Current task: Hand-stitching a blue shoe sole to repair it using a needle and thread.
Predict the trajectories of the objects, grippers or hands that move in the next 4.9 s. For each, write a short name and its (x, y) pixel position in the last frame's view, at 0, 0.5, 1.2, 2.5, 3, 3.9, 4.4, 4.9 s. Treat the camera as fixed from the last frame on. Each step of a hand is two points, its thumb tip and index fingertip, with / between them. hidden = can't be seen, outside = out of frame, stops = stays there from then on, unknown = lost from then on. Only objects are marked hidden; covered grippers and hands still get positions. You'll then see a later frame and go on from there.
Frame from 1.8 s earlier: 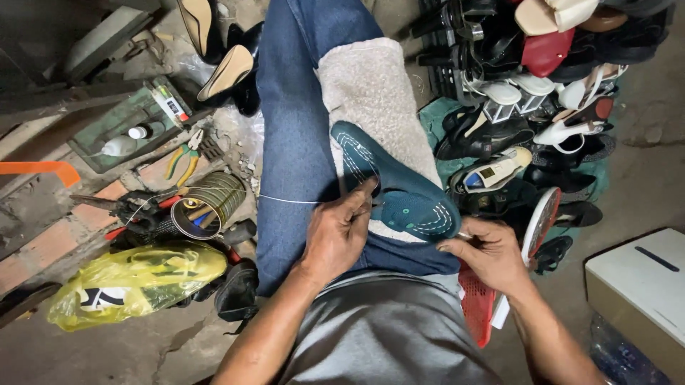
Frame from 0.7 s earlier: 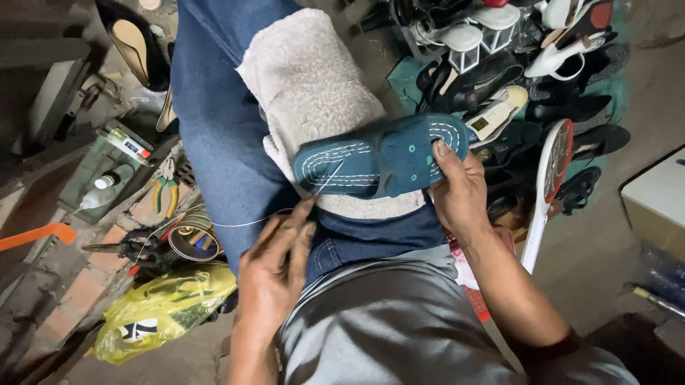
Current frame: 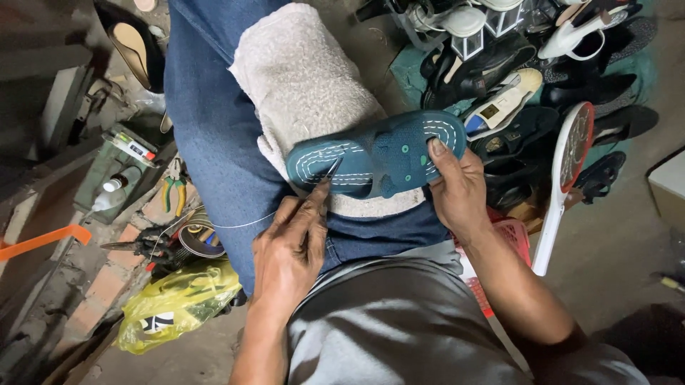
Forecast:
blue sandal with white stitching: (376, 155) (362, 188) (336, 209) (277, 232) (281, 232) (282, 238) (276, 240) (344, 185)
stitching awl needle: (330, 174) (312, 191) (301, 207) hidden hidden (240, 237) (225, 253) (275, 209)
white thread: (244, 225) (304, 207) (358, 203) (261, 151) (287, 193) (255, 158) (291, 216) (282, 195)
left hand: (313, 218)/(325, 183) (290, 223)/(314, 203) (304, 202)/(306, 223) (256, 213)/(266, 202) (265, 213)/(269, 215) (243, 221)/(246, 216) (241, 249)/(236, 251) (308, 215)/(272, 212)
right hand: (435, 146)/(421, 142) (402, 200)/(387, 191) (367, 247)/(341, 199) (289, 179)/(290, 176) (304, 209)/(298, 208) (294, 203)/(289, 216) (308, 260)/(338, 263) (381, 208)/(374, 182)

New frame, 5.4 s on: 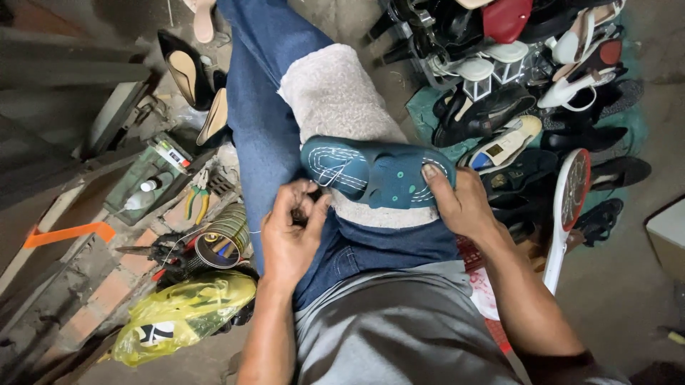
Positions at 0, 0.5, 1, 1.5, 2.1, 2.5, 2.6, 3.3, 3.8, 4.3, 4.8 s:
blue sandal with white stitching: (378, 173) (372, 172) (372, 173) (374, 174) (373, 178) (356, 193) (358, 195) (356, 192) (354, 193) (360, 185) (384, 170)
stitching awl needle: (312, 196) (307, 184) (325, 177) (228, 269) (252, 235) (317, 215) (316, 217) (330, 201) (329, 199) (332, 190) (295, 196)
white thread: (330, 180) (325, 162) (330, 169) (291, 209) (292, 199) (260, 219) (252, 221) (240, 226) (240, 226) (245, 229) (271, 209)
left hand: (327, 199)/(316, 190) (331, 175)/(322, 181) (332, 176)/(331, 179) (238, 278)/(242, 269) (261, 236)/(248, 215) (324, 207)/(336, 199) (324, 208)/(334, 197) (323, 209)/(333, 191) (322, 208)/(333, 192) (328, 199)/(339, 185) (298, 228)/(288, 201)
right hand: (430, 166)/(445, 207) (424, 171)/(440, 208) (421, 171)/(439, 205) (425, 178)/(440, 202) (420, 185)/(439, 206) (388, 211)/(396, 218) (419, 216)/(425, 222) (429, 246)/(407, 179) (407, 250)/(395, 190) (403, 219)/(400, 208) (436, 167)/(430, 173)

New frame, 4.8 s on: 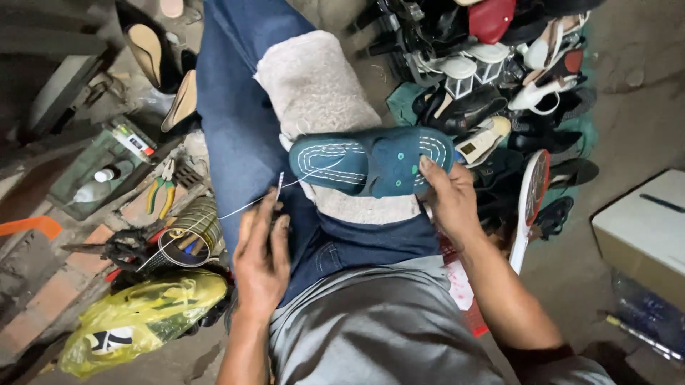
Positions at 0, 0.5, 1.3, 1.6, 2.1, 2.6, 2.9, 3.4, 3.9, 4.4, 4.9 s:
blue sandal with white stitching: (371, 161) (373, 155) (372, 157) (363, 173) (341, 190) (341, 185) (335, 189) (290, 208) (280, 207) (296, 208) (304, 210)
stitching awl needle: (279, 186) (336, 174) (343, 167) (328, 176) (297, 196) (299, 189) (288, 193) (311, 172) (300, 170) (283, 187) (265, 208)
white thread: (257, 200) (278, 184) (278, 184) (278, 184) (366, 185) (366, 180) (352, 183) (338, 170) (334, 153) (318, 177) (312, 181)
left hand: (282, 221)/(272, 192) (332, 202)/(343, 183) (334, 196)/(346, 177) (315, 205)/(333, 182) (283, 205)/(305, 201) (296, 192)/(317, 190) (282, 191)/(308, 190) (273, 202)/(275, 186) (263, 194)/(271, 188) (271, 193)/(284, 178) (271, 194)/(287, 183)
right hand: (423, 160)/(417, 166) (424, 150)/(414, 158) (423, 154)/(413, 153) (397, 194)/(394, 195) (390, 215)/(357, 169) (389, 220)/(357, 167) (370, 238)/(347, 170) (376, 166)/(378, 147) (372, 146)/(374, 132) (333, 194)/(337, 192) (324, 191)/(313, 173)

